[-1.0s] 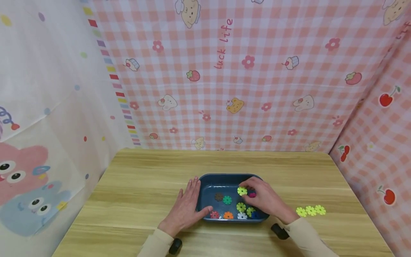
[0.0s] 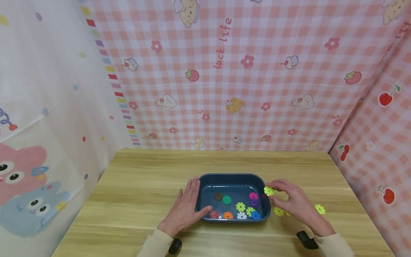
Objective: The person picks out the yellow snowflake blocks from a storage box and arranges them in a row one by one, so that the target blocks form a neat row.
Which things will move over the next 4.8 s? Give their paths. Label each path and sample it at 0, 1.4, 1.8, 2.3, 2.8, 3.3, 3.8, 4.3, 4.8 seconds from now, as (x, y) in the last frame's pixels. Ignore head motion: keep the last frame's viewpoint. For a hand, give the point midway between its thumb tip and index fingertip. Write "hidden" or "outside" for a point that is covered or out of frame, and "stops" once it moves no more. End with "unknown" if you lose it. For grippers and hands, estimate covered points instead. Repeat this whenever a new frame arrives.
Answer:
yellow snowflake block: (268, 191) (311, 193) (318, 197) (327, 203) (330, 207) (330, 208) stops
right hand: (264, 189) (304, 192) (312, 195) (319, 199) (324, 203) (323, 203) (323, 205) (322, 199) (308, 191)

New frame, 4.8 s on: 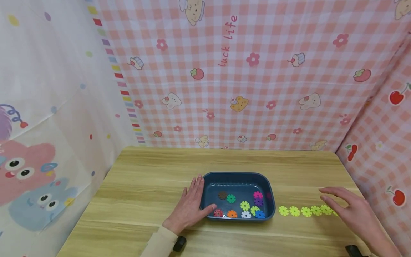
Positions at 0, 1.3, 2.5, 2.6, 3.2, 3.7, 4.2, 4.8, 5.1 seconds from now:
yellow snowflake block: (245, 206) (245, 206) (240, 202) (240, 203) (240, 203) (240, 204) (241, 204) (241, 195) (246, 193)
right hand: (314, 191) (249, 199) (237, 198) (237, 197) (237, 200) (237, 201) (237, 201) (238, 194) (242, 192)

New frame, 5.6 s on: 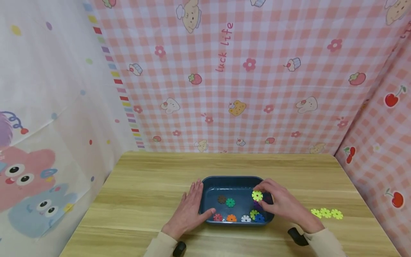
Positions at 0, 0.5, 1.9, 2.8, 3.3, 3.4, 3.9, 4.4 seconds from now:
yellow snowflake block: (257, 196) (273, 194) (323, 197) (344, 210) (347, 212) stops
right hand: (253, 194) (268, 191) (316, 194) (336, 206) (340, 208) (340, 208) (338, 207) (322, 196)

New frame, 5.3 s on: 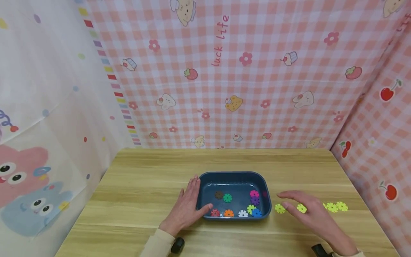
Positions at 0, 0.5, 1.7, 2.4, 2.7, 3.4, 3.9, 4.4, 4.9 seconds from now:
yellow snowflake block: (251, 209) (251, 209) hidden (241, 202) (241, 202) (240, 203) (238, 202) (237, 200) (240, 196)
right hand: (275, 196) (253, 203) (241, 208) (237, 196) (237, 197) (237, 201) (235, 200) (234, 198) (236, 195)

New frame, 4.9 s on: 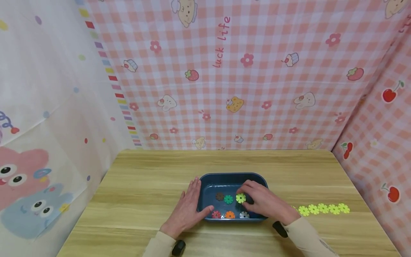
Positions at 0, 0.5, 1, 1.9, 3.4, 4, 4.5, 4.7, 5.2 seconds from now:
yellow snowflake block: (241, 198) (250, 196) (263, 195) (284, 194) (324, 196) (338, 199) (348, 202) (350, 203) (355, 206)
right hand: (237, 196) (247, 194) (259, 193) (279, 191) (317, 194) (332, 197) (341, 199) (343, 201) (348, 203)

